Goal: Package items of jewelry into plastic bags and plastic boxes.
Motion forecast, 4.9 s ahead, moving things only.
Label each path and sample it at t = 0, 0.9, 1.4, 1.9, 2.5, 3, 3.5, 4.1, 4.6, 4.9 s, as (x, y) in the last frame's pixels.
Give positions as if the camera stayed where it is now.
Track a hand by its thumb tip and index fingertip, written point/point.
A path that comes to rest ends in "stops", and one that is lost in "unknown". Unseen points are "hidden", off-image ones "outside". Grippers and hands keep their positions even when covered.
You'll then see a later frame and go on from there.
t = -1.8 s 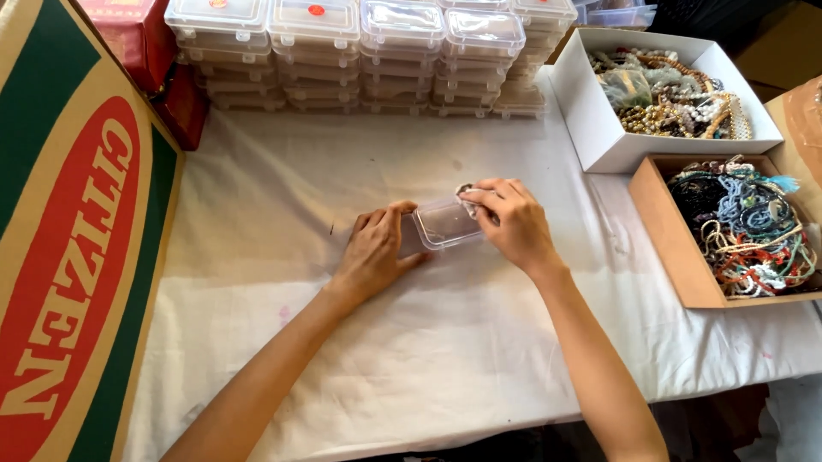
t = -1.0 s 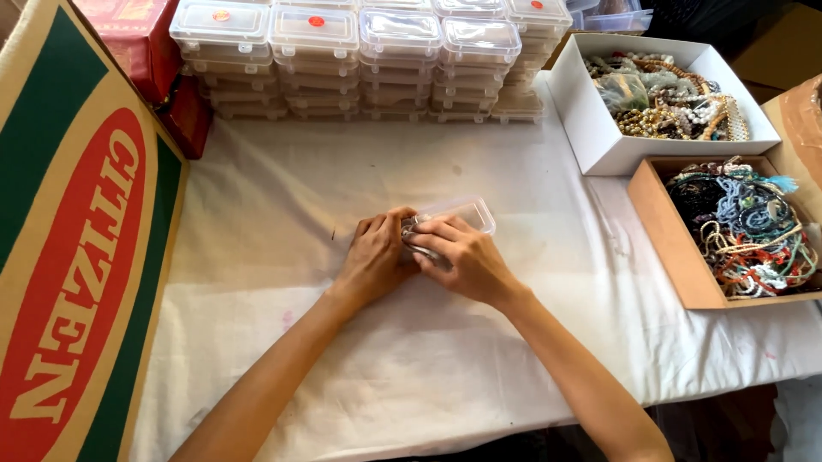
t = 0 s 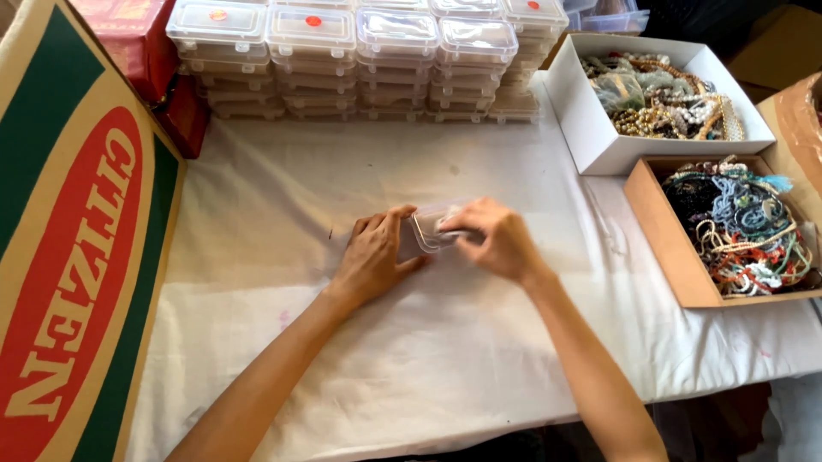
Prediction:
off-white wiping cloth: (450, 225) (444, 230) (457, 235) (428, 213) (438, 225) (472, 205) (470, 197) (461, 212) (459, 232) (473, 198)
right hand: (459, 234)/(443, 222) (460, 241)/(444, 230) (437, 247)/(420, 241) (435, 238)/(429, 226) (451, 232)/(435, 219) (479, 217)/(469, 215) (482, 208)/(466, 200) (469, 228)/(453, 216) (438, 247)/(423, 234) (486, 210)/(472, 198)

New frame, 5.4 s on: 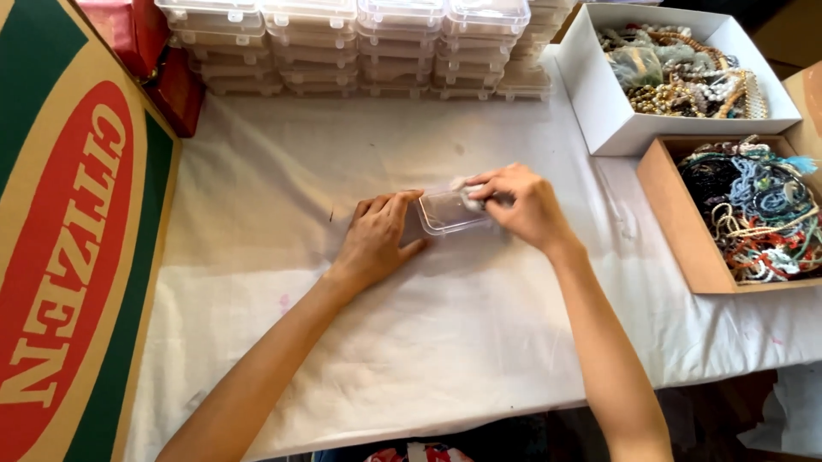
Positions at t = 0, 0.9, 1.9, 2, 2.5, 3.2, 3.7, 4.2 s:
small clear plastic box: (455, 209) (448, 210) (443, 201) (441, 196) (454, 178) (541, 62) stops
off-white wiping cloth: (470, 195) (470, 194) (528, 183) stops
left hand: (429, 242)/(416, 192) (423, 242)/(418, 194) (428, 231)/(412, 186) (425, 223)/(404, 181) (423, 213)/(394, 161) (420, 227)/(411, 182) (420, 230)/(411, 190) (414, 228)/(408, 189)
right hand: (485, 205)/(472, 199) (450, 220)/(440, 218) (452, 211)/(455, 177) (440, 227)/(441, 189) (466, 201)/(466, 173) (541, 101)/(545, 77) (532, 109)/(549, 64) (744, 202)/(740, 184)

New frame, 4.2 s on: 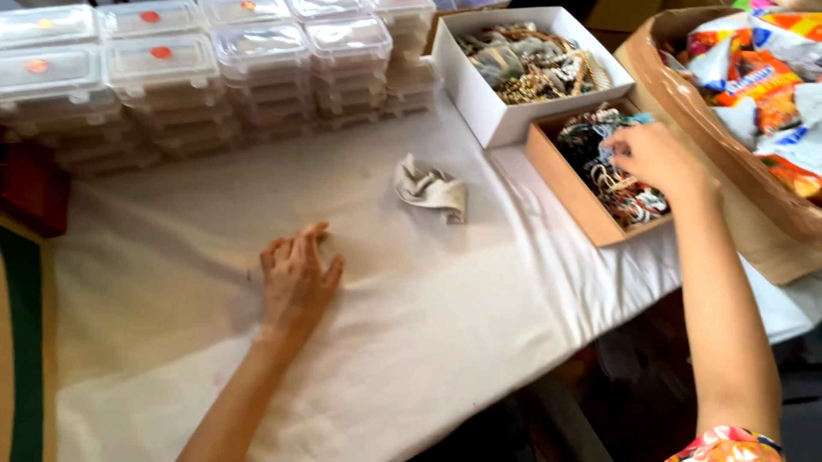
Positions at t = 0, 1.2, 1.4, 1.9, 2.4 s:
white cord necklace: (629, 212) (629, 212) (630, 213) (646, 161) (398, 151)
left hand: (341, 259)/(325, 224) (344, 255)/(330, 224) (344, 255)/(329, 223) (341, 254)/(321, 217) (336, 188)/(317, 155)
right hand: (609, 161)/(603, 147) (698, 136)/(687, 115) (641, 206)/(633, 197) (667, 133)/(672, 124) (447, 78)/(448, 54)

